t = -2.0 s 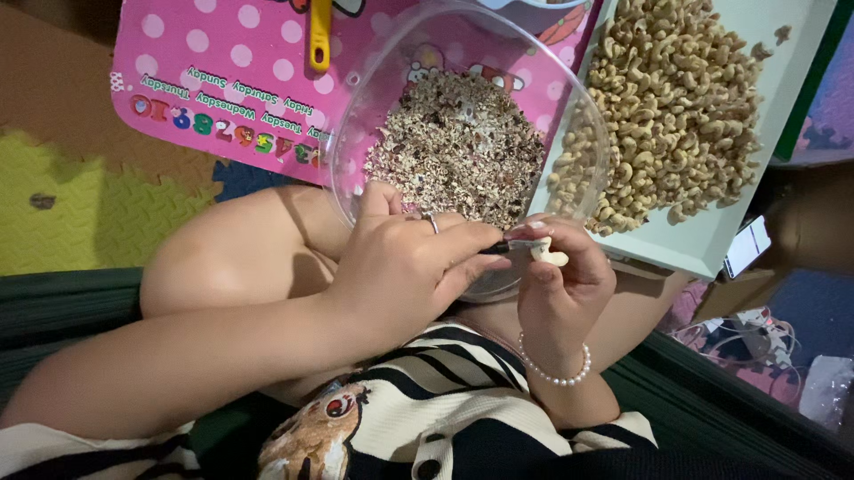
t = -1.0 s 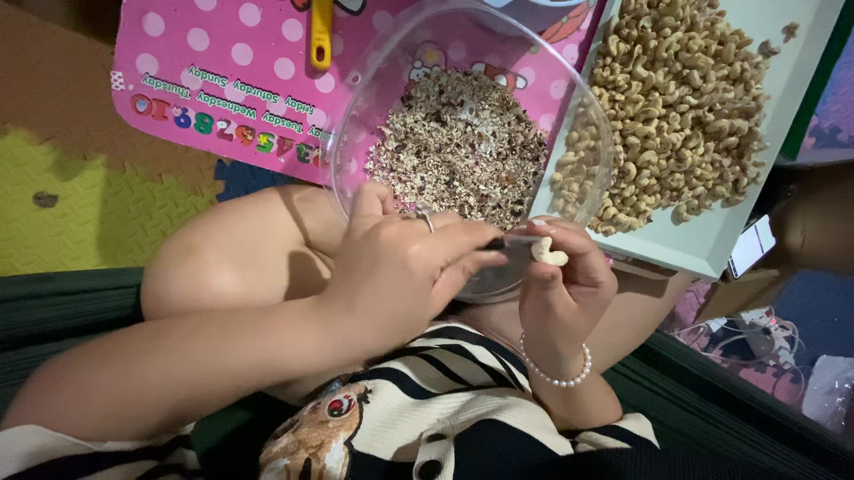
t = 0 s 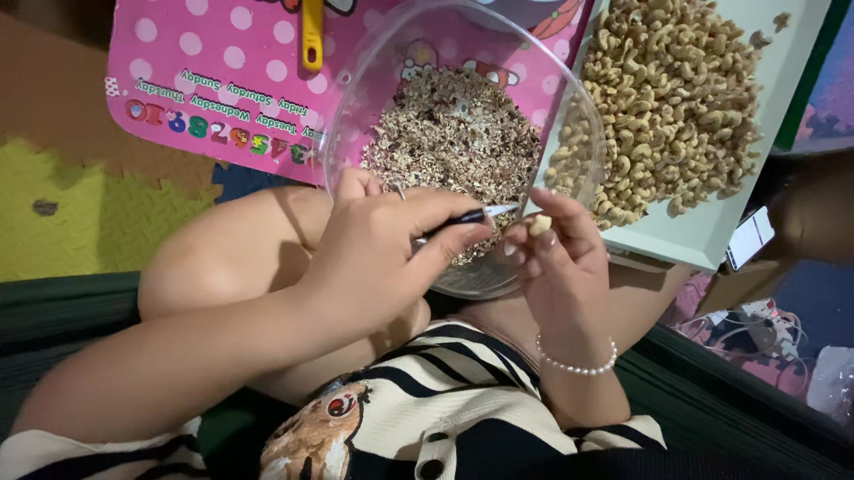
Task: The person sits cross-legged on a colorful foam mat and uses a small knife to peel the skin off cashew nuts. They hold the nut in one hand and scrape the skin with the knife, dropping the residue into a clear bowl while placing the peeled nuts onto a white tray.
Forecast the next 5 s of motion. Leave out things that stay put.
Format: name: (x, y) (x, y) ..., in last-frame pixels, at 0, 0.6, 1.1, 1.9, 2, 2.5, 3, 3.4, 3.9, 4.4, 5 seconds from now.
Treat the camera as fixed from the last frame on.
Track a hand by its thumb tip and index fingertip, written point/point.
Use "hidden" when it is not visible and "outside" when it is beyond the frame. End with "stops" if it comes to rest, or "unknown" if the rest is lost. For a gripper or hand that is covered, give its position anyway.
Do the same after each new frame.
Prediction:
small black-handled knife: (470, 216) (412, 177) (394, 167) (431, 182) (436, 185) (439, 196) (428, 177) (436, 172) (417, 176) (442, 186) (478, 230)
left hand: (483, 236)/(487, 219) (433, 190)/(447, 187) (419, 181)/(432, 177) (451, 200)/(462, 195) (454, 203)/(466, 198) (465, 214)/(474, 209) (513, 203)/(490, 197) (499, 244)/(468, 226) (490, 235)/(495, 201) (515, 213)/(509, 198) (485, 249)/(502, 235)
right hand: (542, 240)/(531, 210) (460, 224)/(458, 226) outside (676, 166)/(688, 158) (675, 163)/(691, 149) (721, 165)/(718, 157) (486, 203)/(478, 197) (490, 207)/(480, 208) (489, 213)/(491, 170) (509, 195)/(515, 163) (510, 235)/(504, 190)

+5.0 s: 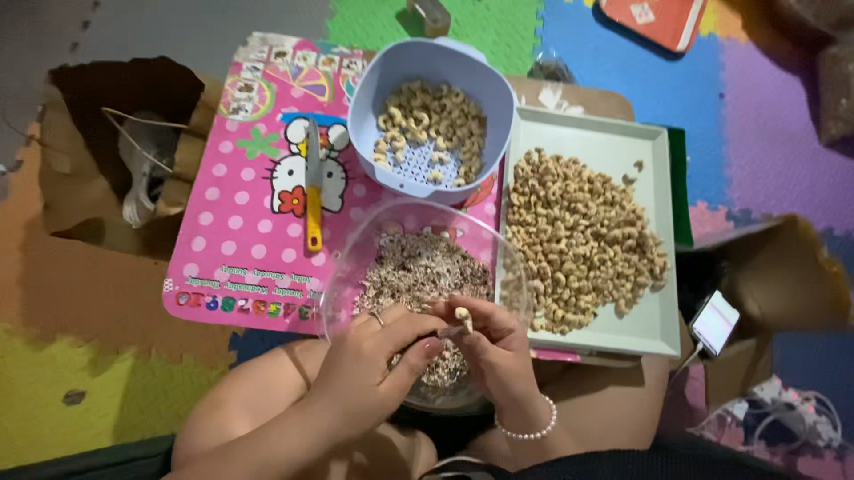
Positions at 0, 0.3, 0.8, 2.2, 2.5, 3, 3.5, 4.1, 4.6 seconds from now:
small black-handled knife: (430, 336) (448, 335) (437, 353) (432, 339) (421, 330) (427, 348) (444, 345) stops
cashew nut: (464, 317) (472, 324) (462, 343) (448, 330) (478, 316) (482, 317) (480, 319) (473, 321) (468, 320)
left hand: (436, 349)/(450, 337) (445, 349)/(449, 344) (440, 365)/(437, 360) (438, 347)/(425, 348) (427, 340)/(427, 333) (427, 362)/(430, 337) (431, 361)/(444, 339) (430, 360)/(442, 339) (417, 361)/(439, 342)
right hand: (463, 339)/(454, 305) (468, 353)/(462, 314) (466, 359)/(454, 335) (459, 343)/(457, 333) (479, 325)/(480, 310) (493, 325)/(489, 315) (476, 338)/(492, 335) (475, 343)/(488, 339) (472, 344)/(484, 340)

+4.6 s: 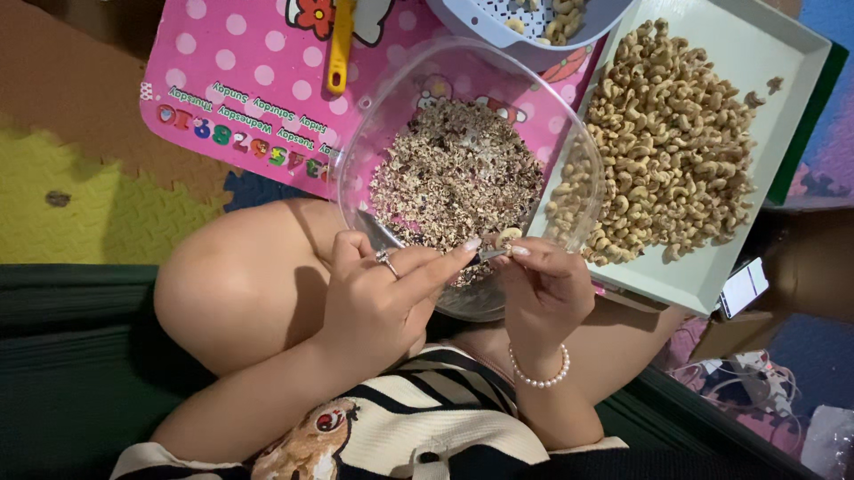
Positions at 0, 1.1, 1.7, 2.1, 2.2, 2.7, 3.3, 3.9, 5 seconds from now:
small black-handled knife: (474, 259) (468, 249) (465, 244) (470, 253) (467, 253) (464, 255) (466, 260) (464, 249) (461, 245)
cashew nut: (508, 237) (504, 237) (504, 241) (504, 237) (503, 235) (499, 240) (500, 243) (494, 250) (503, 244)
left hand: (439, 271)/(473, 257) (446, 261)/(467, 242) (444, 262)/(465, 243) (447, 267)/(469, 249) (449, 266)/(467, 249) (447, 270)/(465, 252) (452, 273)/(469, 257) (441, 267)/(465, 248) (462, 261)/(477, 240)

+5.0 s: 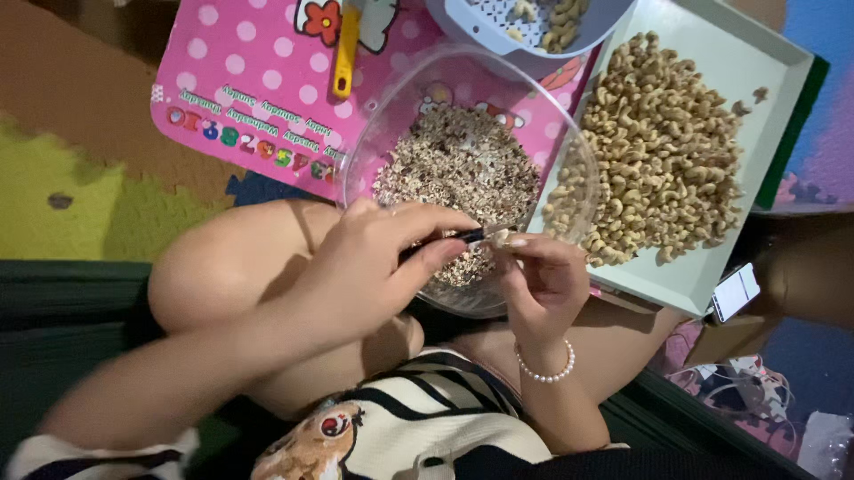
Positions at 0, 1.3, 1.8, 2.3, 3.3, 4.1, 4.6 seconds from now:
small black-handled knife: (462, 237) (484, 246) (479, 228) (481, 242) (483, 226) (485, 246) (487, 249)
cashew nut: (502, 240) (516, 241) (510, 246) (508, 241) (506, 246) (517, 253) (520, 257)
left hand: (463, 252)/(477, 233) (478, 262)/(463, 255) (473, 244)/(460, 239) (478, 246)/(454, 245) (473, 231)/(452, 236) (481, 250)/(465, 242) (482, 254)/(470, 250)
right hand: (505, 262)/(519, 257) (504, 258)/(525, 262) (497, 261)/(517, 262) (506, 261)/(522, 262) (505, 263)/(519, 263) (504, 269)/(531, 247) (504, 278)/(539, 254)

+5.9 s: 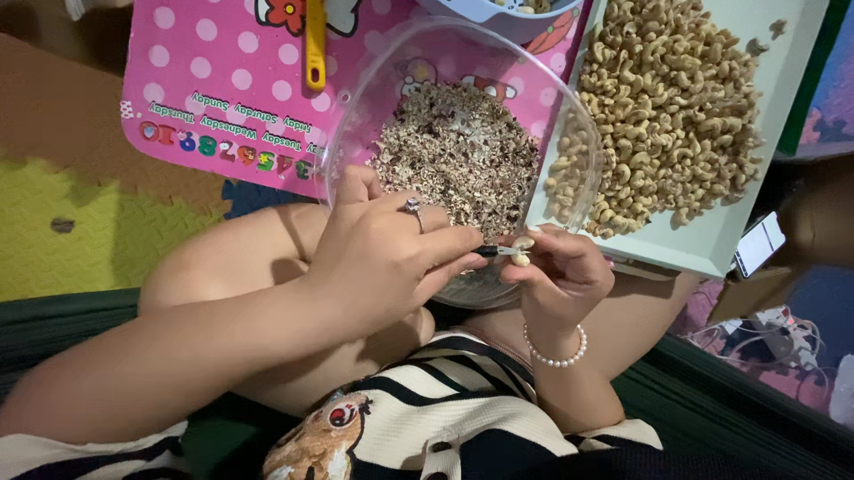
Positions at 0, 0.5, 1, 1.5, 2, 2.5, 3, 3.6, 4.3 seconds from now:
small black-handled knife: (488, 249) (489, 245) (492, 246) (491, 246) (487, 248) (485, 251) (466, 215) (458, 208) (423, 172)
cashew nut: (522, 251) (521, 247) (528, 252) (520, 252) (517, 252) (517, 252) (529, 238) (490, 214) hidden
left hand: (480, 258)/(471, 251) (476, 235)/(473, 239) (464, 240)/(493, 236) (452, 235)/(491, 234) (459, 256)/(480, 244) (470, 259)/(480, 251) (460, 232)/(462, 215) (453, 221)/(457, 212) (465, 187)/(464, 192)
right hand: (504, 276)/(539, 243) (514, 279)/(536, 236) (523, 281)/(535, 240) (517, 281)/(526, 238) (512, 276)/(519, 239) (506, 278)/(528, 240) (515, 257)/(538, 229) (482, 234)/(503, 224) (470, 283)/(496, 258)

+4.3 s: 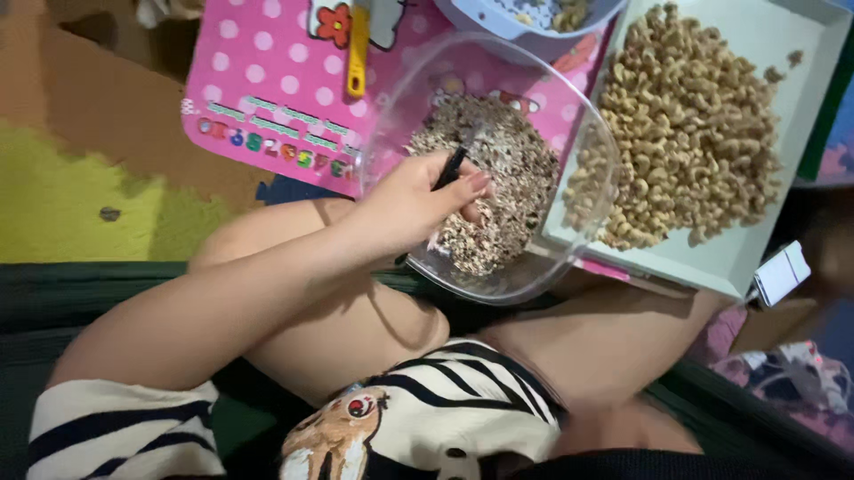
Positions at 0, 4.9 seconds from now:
left hand: (488, 182)/(486, 190) (494, 202)/(498, 197)

